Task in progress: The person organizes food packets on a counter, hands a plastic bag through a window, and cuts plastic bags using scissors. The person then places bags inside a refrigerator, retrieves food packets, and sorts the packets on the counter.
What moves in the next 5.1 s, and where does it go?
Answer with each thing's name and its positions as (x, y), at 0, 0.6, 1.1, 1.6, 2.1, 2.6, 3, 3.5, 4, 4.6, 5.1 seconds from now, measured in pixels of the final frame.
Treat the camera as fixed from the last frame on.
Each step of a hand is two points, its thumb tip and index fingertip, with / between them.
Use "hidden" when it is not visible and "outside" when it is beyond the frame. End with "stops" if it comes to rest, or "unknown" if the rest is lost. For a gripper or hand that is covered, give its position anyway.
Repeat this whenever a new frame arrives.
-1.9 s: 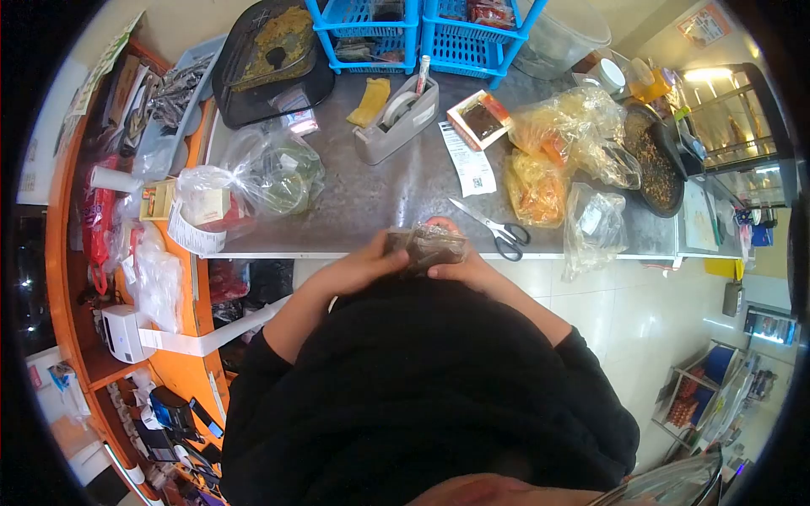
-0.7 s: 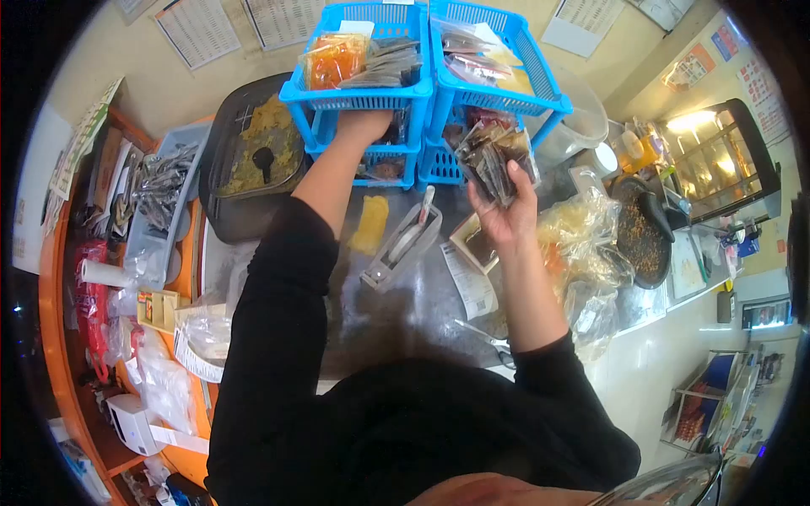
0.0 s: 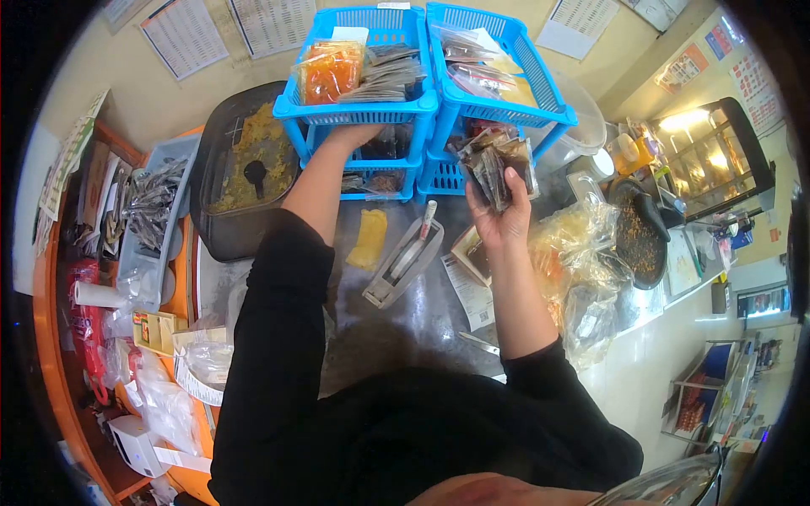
bunch of dark brown food packets: (495, 168) (475, 194) (492, 220) (465, 201) (429, 183) hidden hidden hidden hidden hidden hidden
blue plastic tiered rack: (359, 108) (364, 107) (351, 136) (331, 157) (336, 156) (344, 157) (338, 165) (338, 165) (338, 165) (338, 165) (332, 190)
left hand: (398, 111)/(388, 91) (397, 154)/(391, 128) (395, 185)/(376, 159) (376, 233)/(357, 193) (366, 195)/(363, 183) (373, 200)/(367, 178) (374, 217)/(350, 191) (373, 176)/(370, 159) (369, 160)/(361, 136) (391, 310)/(349, 277) (386, 274)/(369, 270)
right hand: (510, 171)/(496, 160) (499, 208)/(474, 186) (514, 237)/(490, 209) (470, 209)/(482, 179) (404, 201)/(421, 167) (367, 197)/(357, 163) (351, 188)/(341, 162) (379, 188)/(364, 166) (369, 165)/(364, 149) (488, 359)/(487, 346) (441, 495)/(445, 489)

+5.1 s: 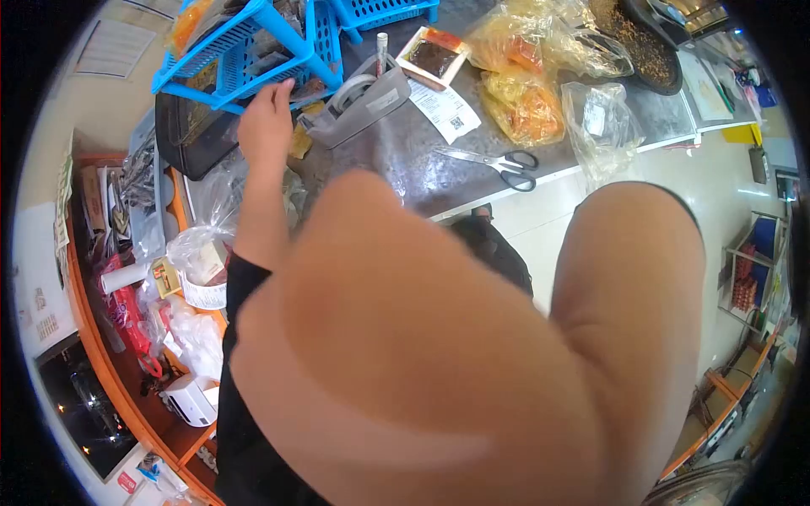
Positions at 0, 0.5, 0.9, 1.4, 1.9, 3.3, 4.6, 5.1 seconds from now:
blue plastic tiered rack: (247, 57) (262, 23) (264, 12) stops
large oil-stained clear plastic bag: (538, 35) (538, 35) (538, 35) (538, 35) (540, 33) (389, 171) (386, 181) (385, 169)
small crumpled clear plastic bag: (601, 126) (601, 126) (601, 126) (622, 105) (615, 102) stops
left hand: (287, 85)/(282, 94) (313, 19)/(300, 35) (389, 33)/(385, 33) (517, 89)/(508, 78) (509, 16)/(508, 15) (299, 211)/(310, 199) (351, 211)/(335, 185) (373, 211)/(372, 191)
right hand: (313, 294)/(315, 281) (455, 225)/(463, 229) (564, 163)/(562, 159) (600, 136)/(611, 124) (593, 112)/(590, 112) (460, 126)/(450, 130) (415, 183)/(403, 161) (404, 198)/(410, 174)

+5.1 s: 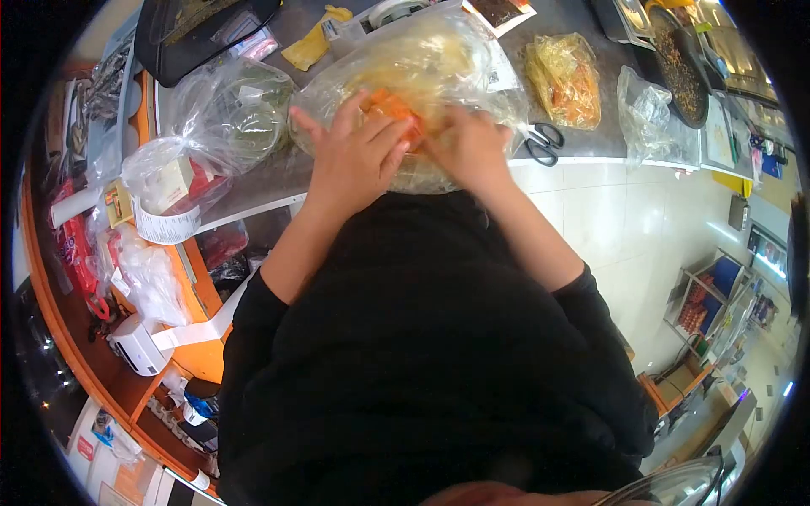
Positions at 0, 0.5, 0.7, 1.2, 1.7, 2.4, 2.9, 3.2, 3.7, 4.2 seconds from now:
large oil-stained clear plastic bag: (408, 104) (413, 110) (405, 105) (407, 96) (410, 107) (422, 106) (423, 94) (436, 111) stops
stack of orange sauce packets: (394, 116) (401, 119) (397, 126) (404, 102) (427, 118) (424, 119) (431, 99) (438, 116) (436, 93) (443, 98)
left hand: (402, 148)/(406, 124) (350, 101)/(323, 69) (353, 78)/(347, 56) (363, 150)/(327, 76) (378, 166)/(378, 152) (392, 143)/(404, 133) (396, 121)/(408, 88) (400, 117)/(406, 82) (381, 75)/(373, 58) (427, 108)/(427, 78)
right hand: (432, 142)/(443, 117) (425, 168)/(424, 138) (419, 160)/(441, 109) (478, 75)/(483, 66) (495, 124)/(498, 98) (498, 136)/(488, 118) (478, 102)/(468, 89) (493, 101)/(490, 92) (509, 105)/(508, 88) (536, 134)/(535, 125)

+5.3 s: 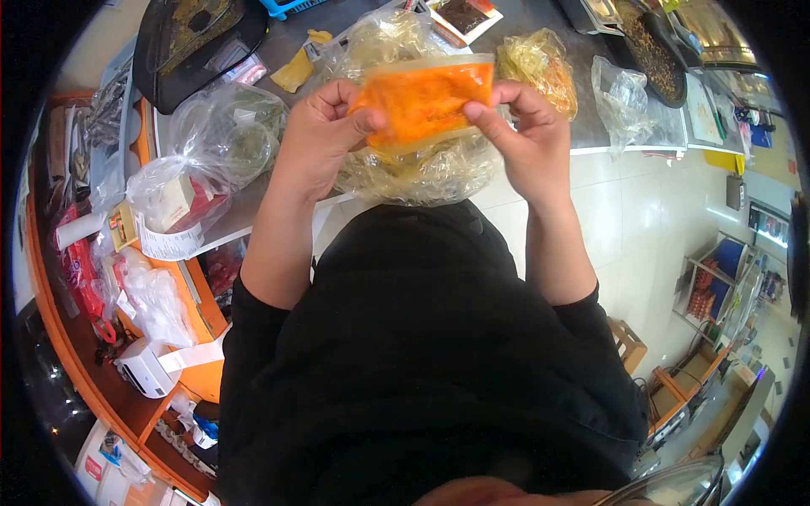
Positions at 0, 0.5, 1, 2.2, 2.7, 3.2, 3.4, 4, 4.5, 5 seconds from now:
stack of orange sauce packets: (421, 104) (412, 137) (367, 123) (384, 116) (321, 129) (291, 128) (319, 117) (352, 120) (320, 120) (290, 106)
joined pair of orange sauce packets: hidden hidden hidden hidden (403, 98) (398, 84) (389, 84) (396, 89) (389, 85) (368, 80)
single orange sauce packet: hidden hidden hidden hidden hidden hidden (419, 108) (418, 139) (411, 135) (480, 96)
left hand: (374, 115)/(368, 109) (372, 103)/(384, 92) (356, 129)/(353, 98) (346, 116)/(360, 94) (306, 127)/(314, 104) (273, 126)/(275, 106) (308, 111)/(309, 90) (327, 110)/(347, 88) (335, 109)/(305, 93) (296, 94)/(269, 87)
right hand: (469, 111)/(478, 106) (443, 118)/(444, 105) (429, 79)/(430, 72) (404, 106)/(407, 89) (427, 92)/(437, 76) (413, 81)/(415, 78) (421, 66)/(413, 66) (411, 92)/(404, 85) (423, 95)/(446, 90) (503, 67)/(519, 68)

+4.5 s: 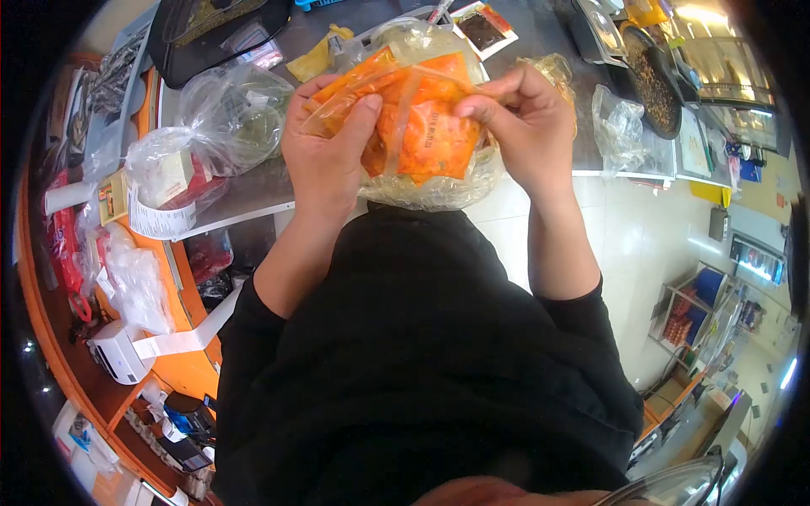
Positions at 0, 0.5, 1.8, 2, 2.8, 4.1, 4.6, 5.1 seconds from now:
stack of orange sauce packets: (354, 108) (326, 89) (346, 76) (340, 77) (354, 92) (310, 104) (348, 107) (382, 118)
joined pair of orange sauce packets: (424, 86) (400, 78) (412, 87) (437, 102) (537, 285) (409, 92) stops
single orange sauce packet: (433, 137) (499, 109) (446, 158) stops
left hand: (372, 99)/(342, 79) (335, 78)/(306, 67) (349, 61)/(356, 43) (336, 66)/(353, 50) (321, 69)/(336, 54) (274, 96)/(286, 79) (328, 95)/(330, 82) (384, 110)/(379, 87)
right hand: (458, 99)/(478, 99) (530, 86)/(543, 88) (446, 138)/(447, 104) (501, 175)/(497, 161) (591, 317)/(577, 281) (446, 130)/(453, 125) (445, 70)/(451, 69) (409, 102)/(416, 97)

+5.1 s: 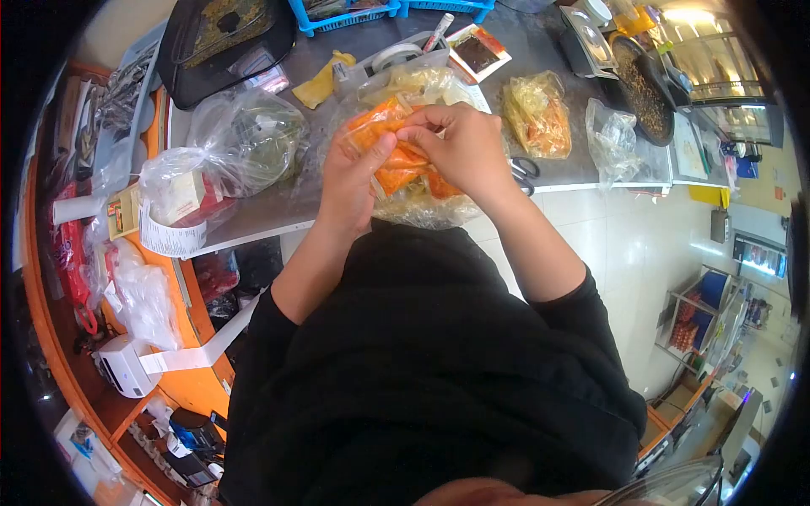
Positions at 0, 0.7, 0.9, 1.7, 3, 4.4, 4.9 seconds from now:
stack of orange sauce packets: (386, 143) (367, 127) (429, 123) outside hidden hidden hidden
joined pair of orange sauce packets: (410, 117) (410, 117) (410, 117) (410, 117) (421, 105) (427, 130) (441, 85)
single orange sauce packet: (442, 185) (465, 157) (453, 115) hidden hidden hidden hidden
black-handled scissors: (521, 173) (521, 173) (521, 173) (521, 173) (519, 167) (558, 214) (507, 224)
left hand: (388, 135)/(383, 113) (375, 134)/(337, 107) (397, 120)/(388, 99) outside (418, 103)/(418, 83) (434, 156)/(424, 119) (422, 54)/(444, 64)
right hand: (411, 128)/(417, 122) (465, 164)/(478, 157) (457, 126)/(471, 118) outside (533, 183)/(537, 170) (557, 256)/(563, 243) (522, 277)/(495, 258)

